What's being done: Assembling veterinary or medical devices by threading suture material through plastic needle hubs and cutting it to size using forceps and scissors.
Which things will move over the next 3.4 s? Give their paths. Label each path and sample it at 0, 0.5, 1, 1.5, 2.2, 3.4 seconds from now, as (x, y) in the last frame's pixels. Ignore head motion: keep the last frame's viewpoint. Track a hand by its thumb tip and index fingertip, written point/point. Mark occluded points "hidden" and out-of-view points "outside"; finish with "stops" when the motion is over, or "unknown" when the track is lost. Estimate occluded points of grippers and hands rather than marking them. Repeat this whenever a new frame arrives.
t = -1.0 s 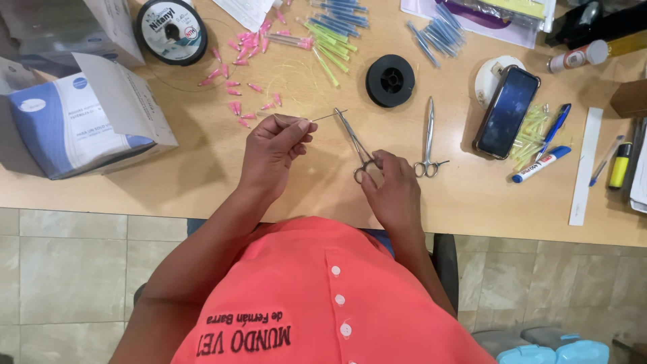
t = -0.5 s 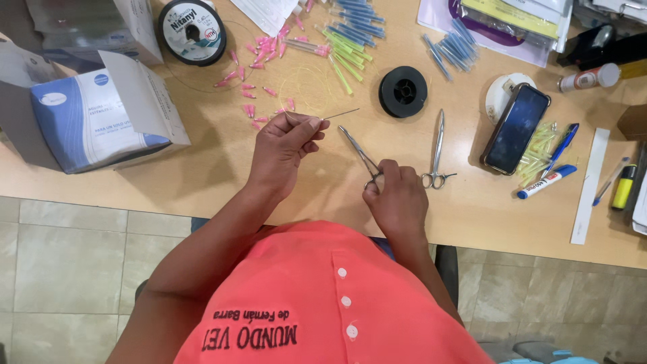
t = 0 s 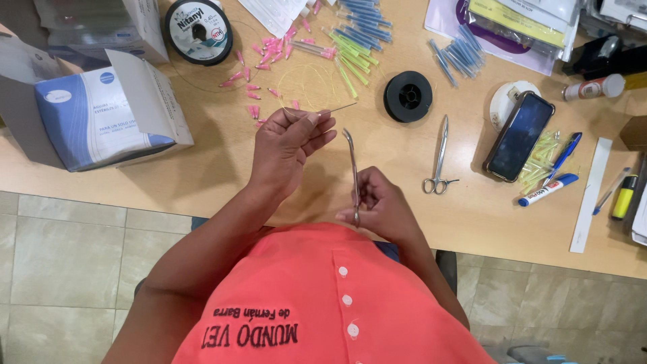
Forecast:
curved metal forceps: (355, 176) (337, 150) (338, 153) (337, 156) (337, 159) (341, 162)
thin needle with suture thread: (340, 108) (345, 116) (345, 124) (345, 123) (346, 126) (345, 129)
left hand: (318, 115)/(312, 117) (322, 123)/(318, 124) (325, 126)/(325, 124) (324, 129)/(326, 129) (319, 129)/(325, 129) (329, 130)/(331, 133)
right hand: (338, 218)/(354, 190) (323, 185)/(328, 180) (320, 187)/(330, 183) (320, 190)/(330, 185) (320, 193)/(331, 187) (336, 202)/(331, 204)

